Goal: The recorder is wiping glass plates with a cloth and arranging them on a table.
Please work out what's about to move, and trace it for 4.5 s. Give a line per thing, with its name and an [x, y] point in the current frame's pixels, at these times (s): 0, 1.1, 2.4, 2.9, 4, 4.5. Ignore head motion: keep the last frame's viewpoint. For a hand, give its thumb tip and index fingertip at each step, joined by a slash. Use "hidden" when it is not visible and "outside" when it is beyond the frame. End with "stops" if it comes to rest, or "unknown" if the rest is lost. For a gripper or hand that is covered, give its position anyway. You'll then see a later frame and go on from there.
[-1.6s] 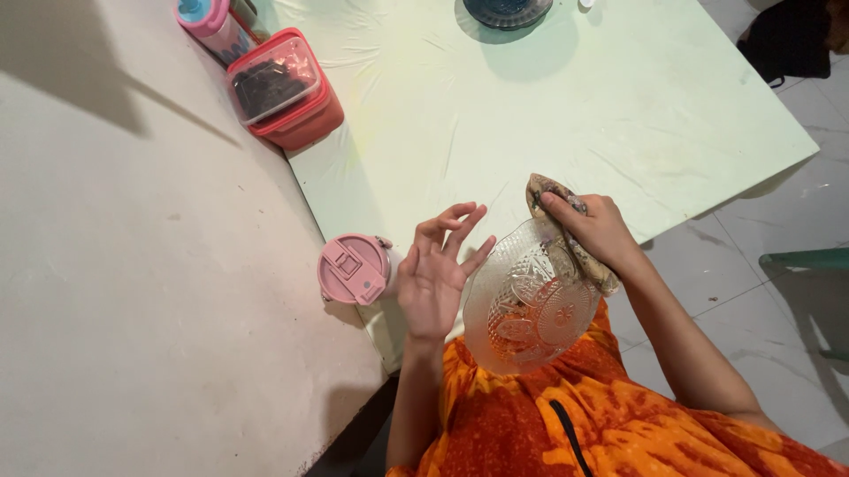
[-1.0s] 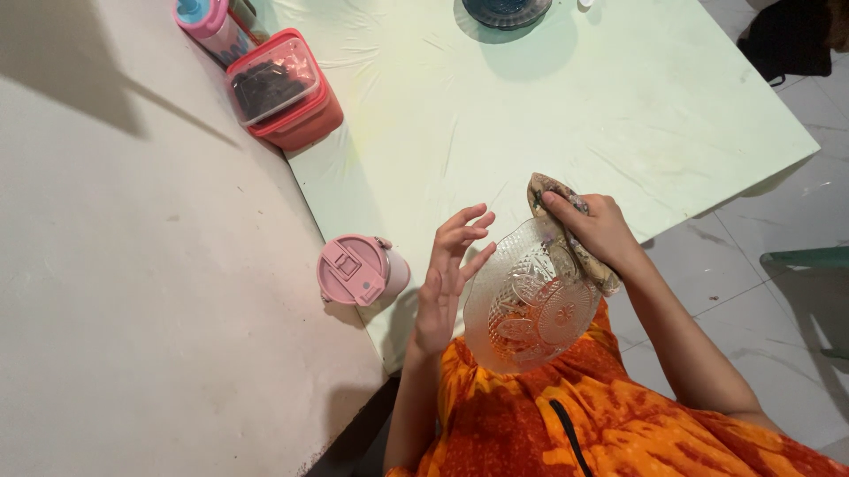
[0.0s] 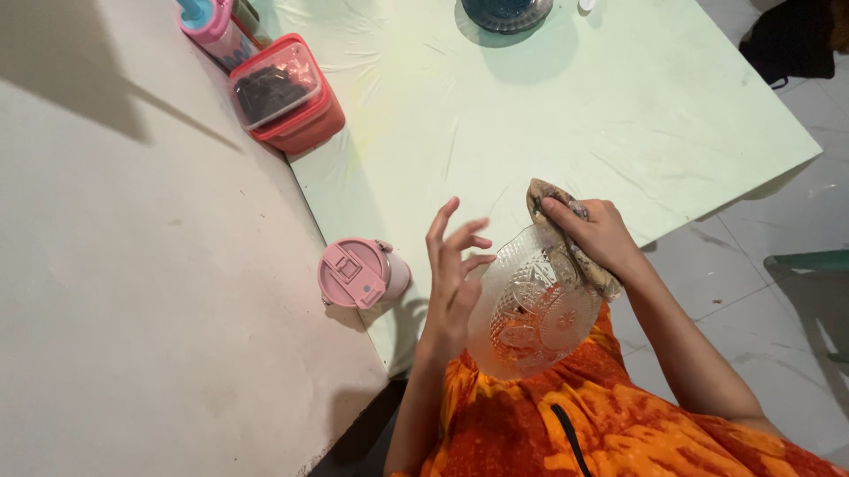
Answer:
embossed clear glass plate: [533, 302] [496, 255] [508, 218] [520, 195] [515, 214] [508, 256]
brown patterned cloth: [569, 238] [503, 218] [528, 265] [604, 211] [609, 215] [572, 230]
left hand: [472, 278]/[483, 217] [438, 249]/[466, 250] [478, 292]/[496, 272] [492, 270]/[418, 230] [520, 257]/[517, 226] [508, 246]/[469, 207]
right hand: [545, 203]/[557, 234] [482, 270]/[477, 240] [528, 190]/[493, 189] [628, 150]/[582, 150] [622, 182]/[603, 191] [562, 205]/[562, 206]

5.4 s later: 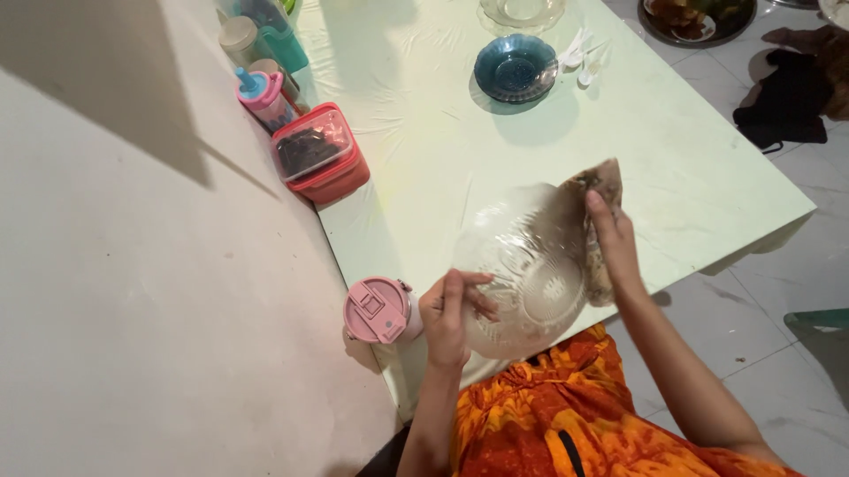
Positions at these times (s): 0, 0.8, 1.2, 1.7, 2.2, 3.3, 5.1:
embossed clear glass plate: [523, 272] [457, 244] [479, 253] [473, 256] [469, 254] [582, 227] [618, 163]
brown patterned cloth: [593, 225] [517, 265] [519, 246] [511, 249] [497, 252] [467, 306] [453, 327]
left hand: [460, 277]/[493, 283] [414, 279]/[439, 273] [438, 279]/[465, 275] [431, 282]/[458, 278] [425, 283]/[452, 276] [570, 302]/[566, 268] unknown
right hand: [588, 204]/[573, 210] [525, 283]/[509, 265] [525, 258]/[511, 242] [520, 262]/[512, 233] [509, 271]/[495, 248] [642, 222]/[609, 206] [667, 156]/[646, 141]

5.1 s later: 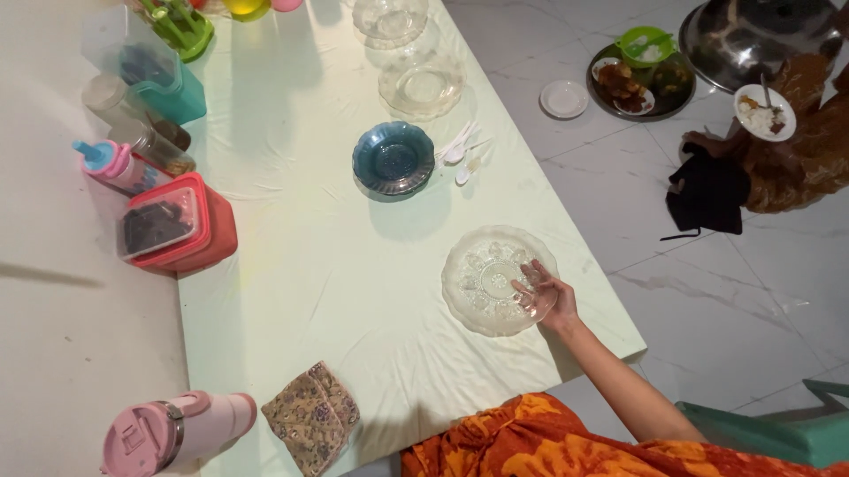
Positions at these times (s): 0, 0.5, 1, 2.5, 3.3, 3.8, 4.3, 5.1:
embossed clear glass plate: [500, 278] [502, 279] [487, 287] [491, 303] [491, 282] [484, 293] [458, 280] [458, 280]
right hand: [542, 282]/[530, 259] [542, 277]/[533, 261] [519, 306]/[522, 296] outside [816, 451]/[789, 440] [808, 286]/[790, 290] [733, 134]/[721, 141] [612, 35]/[604, 50]

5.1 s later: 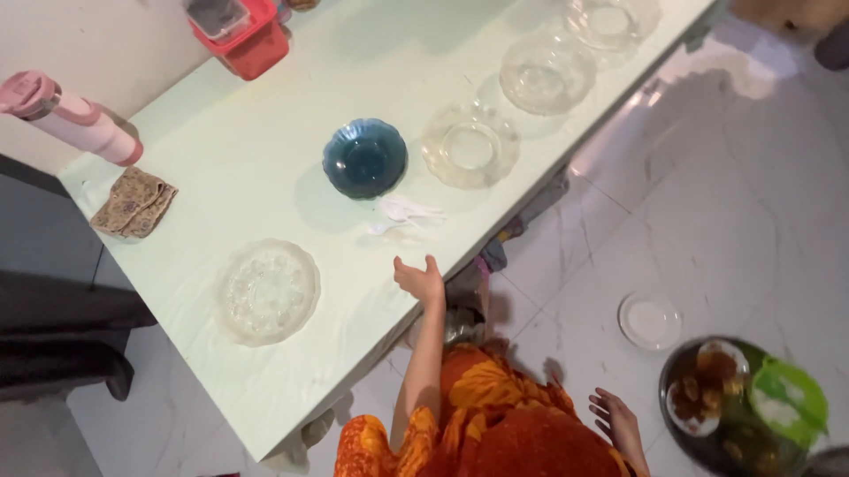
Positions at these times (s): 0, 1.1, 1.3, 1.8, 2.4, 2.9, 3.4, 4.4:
blue glass bowl: [365, 158] [365, 158] [365, 158] [378, 133] [353, 62] [356, 74] stops
bunch of white plastic cutlery: [405, 217] [388, 169] [381, 127] [357, 79] stops
scalloped clear glass plate: [470, 146] [470, 146] [470, 146] [470, 146] [470, 146] [470, 168] [397, 214] [410, 187]
embossed clear glass bowl: [547, 73] [547, 73] [547, 73] [547, 73] [547, 73] [557, 94] [528, 118] [498, 127]
left hand: [429, 250]/[390, 253] [416, 174]/[385, 175] [408, 141]/[377, 133] [387, 141]/[368, 172] [366, 98]/[367, 96] [442, 184]/[446, 189] [375, 237]/[360, 242] [431, 185]/[399, 173]
right hand: [607, 393]/[595, 386] [581, 130]/[570, 131] [578, 129]/[566, 129] [579, 120]/[571, 129] [584, 129]/[575, 140] [559, 100]/[558, 83] [513, 132]/[508, 107] [586, 80]/[589, 61]

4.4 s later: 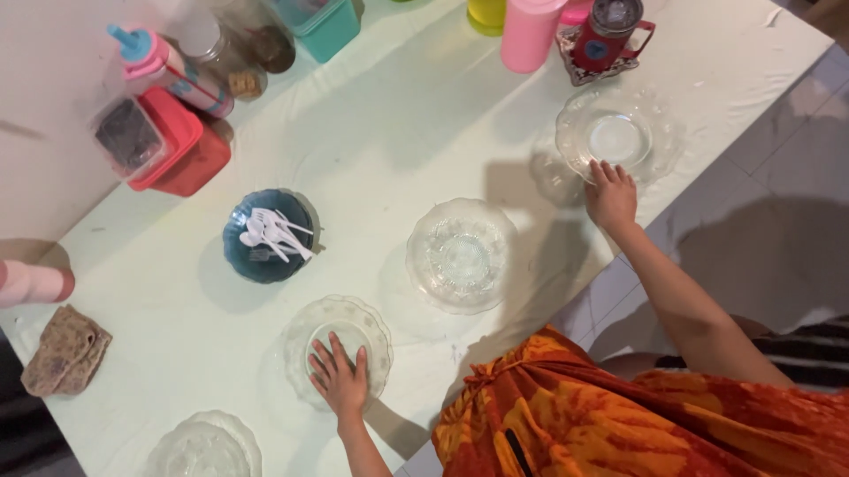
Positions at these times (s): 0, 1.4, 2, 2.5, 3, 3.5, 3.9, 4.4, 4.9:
scalloped clear glass plate: [338, 351] [328, 361] [328, 351] [319, 361] [309, 374] [313, 388] [313, 388] [313, 388] [307, 372]
embossed clear glass bowl: [462, 254] [464, 257] [456, 268] [456, 268] [456, 268] [460, 247] [452, 255] [442, 278] [440, 294]
wide-rimmed clear glass dish: [617, 135] [586, 154] [587, 183] [590, 175] [570, 178] [564, 169] [565, 155] [550, 200] [474, 246]
left hand: [365, 346]/[329, 329] [501, 297]/[489, 264] [351, 350]/[311, 349] [342, 366]/[304, 358] [334, 379]/[296, 372] [498, 281]/[478, 247] [485, 293]/[465, 261] [386, 330]/[350, 319] [336, 383]/[302, 375]
right hand: [587, 184]/[592, 157] [564, 165]/[581, 131] [584, 176]/[605, 141] [575, 173]/[594, 143] [562, 179]/[576, 151] [541, 182]/[552, 155] [550, 181]/[554, 151] [530, 201]/[547, 166] [437, 334]/[421, 303]

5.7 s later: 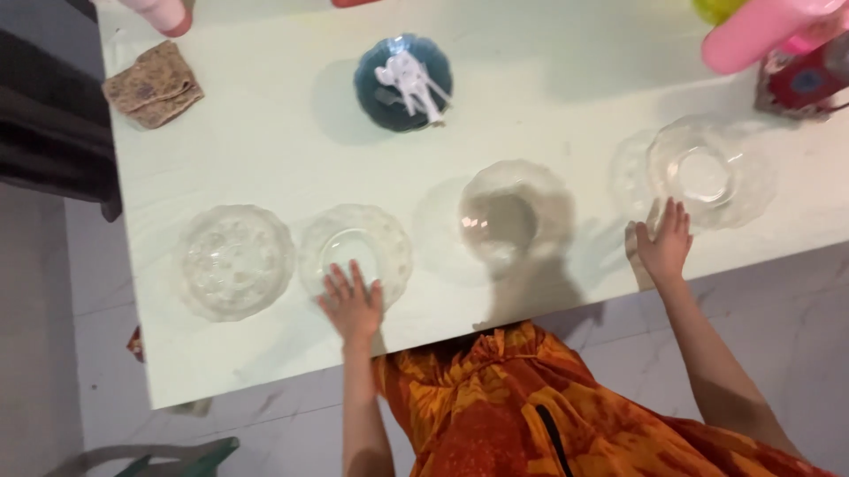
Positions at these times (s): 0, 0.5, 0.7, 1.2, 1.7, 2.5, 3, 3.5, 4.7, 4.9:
embossed clear glass plate: [237, 262] [233, 257] [237, 246] [240, 164] stops
blue glass bowl: [403, 82] [403, 82] [403, 82] [403, 82] [403, 82] [403, 82] [403, 82] [403, 82] [403, 26] [406, 26]
left hand: [379, 283]/[351, 261] [291, 312]/[272, 284] [254, 299]/[246, 273] [266, 303]/[237, 277] [269, 412]/[277, 407] unknown
right hand: [633, 226]/[669, 198] [435, 306]/[456, 284] [370, 345]/[385, 314] [372, 382]/[386, 342] [367, 368]/[385, 334] [183, 327]/[209, 317] [305, 280]/[334, 281] [258, 241]/[288, 267] [218, 190]/[238, 191] [223, 193]/[245, 195]

